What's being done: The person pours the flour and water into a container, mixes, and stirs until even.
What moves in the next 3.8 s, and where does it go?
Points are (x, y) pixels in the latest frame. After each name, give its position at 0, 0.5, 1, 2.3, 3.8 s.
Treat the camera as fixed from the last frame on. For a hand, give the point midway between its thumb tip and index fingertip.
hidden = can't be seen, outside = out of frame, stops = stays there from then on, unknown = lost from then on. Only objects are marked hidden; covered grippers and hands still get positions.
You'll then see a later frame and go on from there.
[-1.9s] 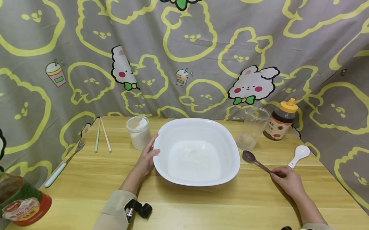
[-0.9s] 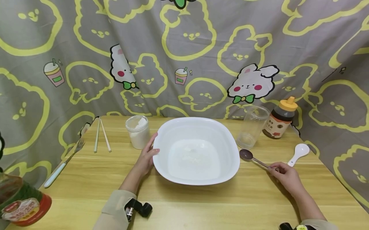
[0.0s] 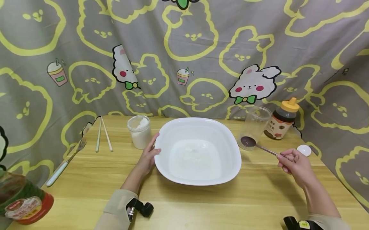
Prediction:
dark brown long-handled spoon: (263, 149) (227, 135) (209, 138) (200, 141) (198, 145)
right hand: (281, 157) (245, 136) (221, 137) (210, 140) (208, 143)

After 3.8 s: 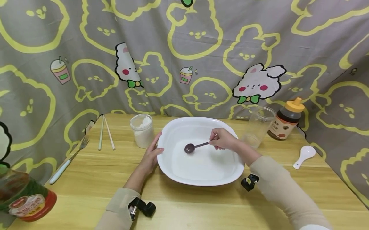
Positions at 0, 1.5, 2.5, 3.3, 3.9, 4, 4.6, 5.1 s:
dark brown long-handled spoon: (201, 145) (208, 147) (202, 147) (212, 145) (215, 153) (220, 148) (198, 153) (215, 144)
right hand: (212, 143) (218, 145) (213, 148) (222, 146) (227, 151) (229, 148) (211, 152) (225, 145)

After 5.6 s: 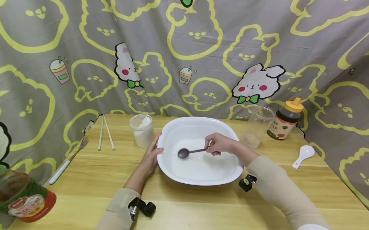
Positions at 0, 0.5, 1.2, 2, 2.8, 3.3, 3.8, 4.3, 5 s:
dark brown long-handled spoon: (195, 151) (217, 146) (216, 151) (216, 148) (219, 149) (201, 142) (204, 162) (218, 147) (196, 149)
right hand: (208, 152) (227, 147) (227, 150) (226, 149) (230, 148) (210, 144) (216, 160) (229, 146) (207, 150)

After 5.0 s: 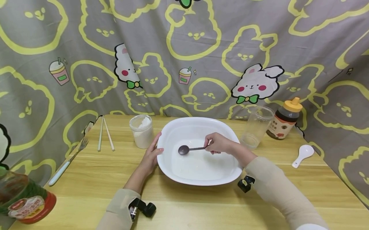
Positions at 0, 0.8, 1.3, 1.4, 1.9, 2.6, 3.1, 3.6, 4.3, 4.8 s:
dark brown long-handled spoon: (196, 149) (211, 145) (193, 158) (195, 164) (219, 154) (191, 160) (217, 160) (201, 149) (217, 155) (201, 152)
right hand: (206, 150) (220, 146) (204, 158) (208, 162) (230, 152) (202, 159) (230, 156) (212, 151) (228, 152) (212, 152)

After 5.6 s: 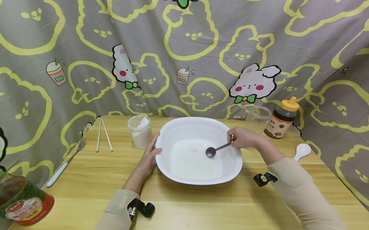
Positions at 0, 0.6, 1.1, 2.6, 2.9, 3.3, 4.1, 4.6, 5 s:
dark brown long-handled spoon: (221, 148) (198, 155) (225, 162) (223, 150) (212, 147) (222, 148) (209, 158) (211, 144) (193, 153)
right hand: (232, 145) (211, 154) (238, 154) (235, 148) (224, 147) (233, 146) (222, 155) (221, 145) (204, 153)

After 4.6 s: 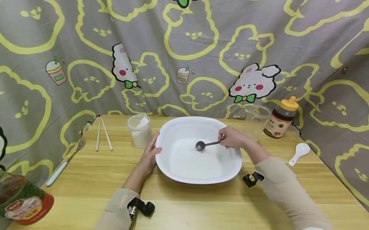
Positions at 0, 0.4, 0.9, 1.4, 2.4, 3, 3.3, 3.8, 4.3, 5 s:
dark brown long-handled spoon: (211, 144) (193, 152) (219, 156) (210, 141) (204, 147) (219, 151) (215, 144) (216, 149) (209, 145) (224, 148)
right hand: (221, 145) (204, 153) (231, 152) (219, 143) (215, 148) (232, 149) (226, 144) (228, 148) (218, 146) (236, 147)

